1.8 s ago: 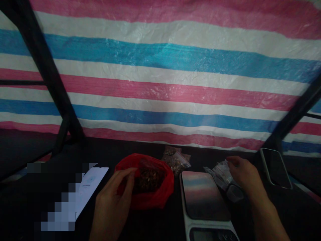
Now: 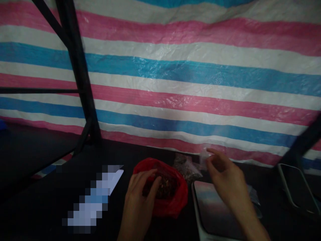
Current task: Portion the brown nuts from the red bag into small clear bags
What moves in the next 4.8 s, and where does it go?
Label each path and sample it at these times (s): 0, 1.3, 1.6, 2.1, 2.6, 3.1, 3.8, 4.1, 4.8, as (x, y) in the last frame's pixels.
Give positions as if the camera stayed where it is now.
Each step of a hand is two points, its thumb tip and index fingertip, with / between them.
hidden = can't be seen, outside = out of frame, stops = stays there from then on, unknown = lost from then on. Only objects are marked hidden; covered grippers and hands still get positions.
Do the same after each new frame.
small clear zip bag for nuts: (191, 169) (188, 164) (168, 176) (168, 177) (170, 180) (166, 170) (164, 172) (166, 172) (166, 168)
left hand: (158, 177)/(158, 172) (159, 179)/(161, 179) (171, 175)/(170, 181) (174, 177)/(171, 184) (166, 181)/(166, 192) (153, 175)/(155, 175) (153, 180)/(158, 175) (154, 180)/(158, 177) (155, 178)/(156, 175)
right hand: (209, 161)/(206, 152) (192, 161)/(191, 166) (172, 189)/(172, 192) (171, 180)/(168, 186) (177, 173)/(176, 178) (172, 164)/(176, 157) (166, 168)/(169, 154) (170, 168)/(170, 155) (176, 168)/(172, 166)

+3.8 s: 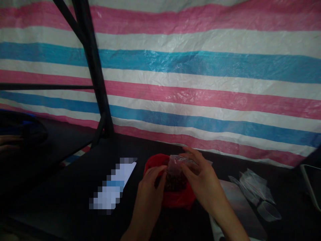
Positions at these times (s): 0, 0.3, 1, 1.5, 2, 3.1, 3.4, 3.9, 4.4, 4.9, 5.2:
small clear zip bag for nuts: (177, 165) (178, 166) (178, 161) (189, 161) (254, 178) hidden hidden hidden hidden hidden hidden
small clear zip bag for nuts: hidden hidden hidden hidden (206, 165) (192, 160) (175, 169) (177, 174) (177, 165) stops
left hand: (165, 173)/(169, 168) (166, 172)/(170, 170) (168, 171)/(168, 168) (176, 174)/(171, 164) (162, 169)/(158, 164) (179, 175)/(180, 175) (179, 169)/(179, 174) (174, 174)/(173, 184) (169, 169)/(173, 170) (164, 172)/(169, 163) (165, 170)/(170, 162)
right hand: (179, 162)/(180, 148) (183, 161)/(182, 149) (188, 162)/(184, 160) (193, 163)/(192, 157) (258, 175)/(267, 169) (193, 160)/(198, 154) (171, 179)/(176, 168) (177, 166)/(183, 159) (178, 159)/(182, 153) (174, 165)/(178, 152) (178, 162)/(181, 152)

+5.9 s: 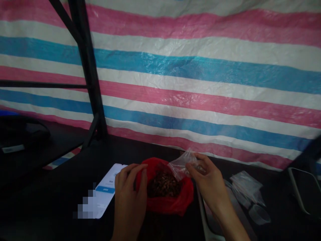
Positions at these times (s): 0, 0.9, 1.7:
small clear zip bag for nuts: (183, 165) (244, 179) hidden
left hand: (145, 171)/(146, 166) (145, 170)/(145, 166) (181, 192)/(177, 179)
right hand: (186, 161)/(190, 155) (243, 167)/(242, 164) (143, 200)/(140, 172)

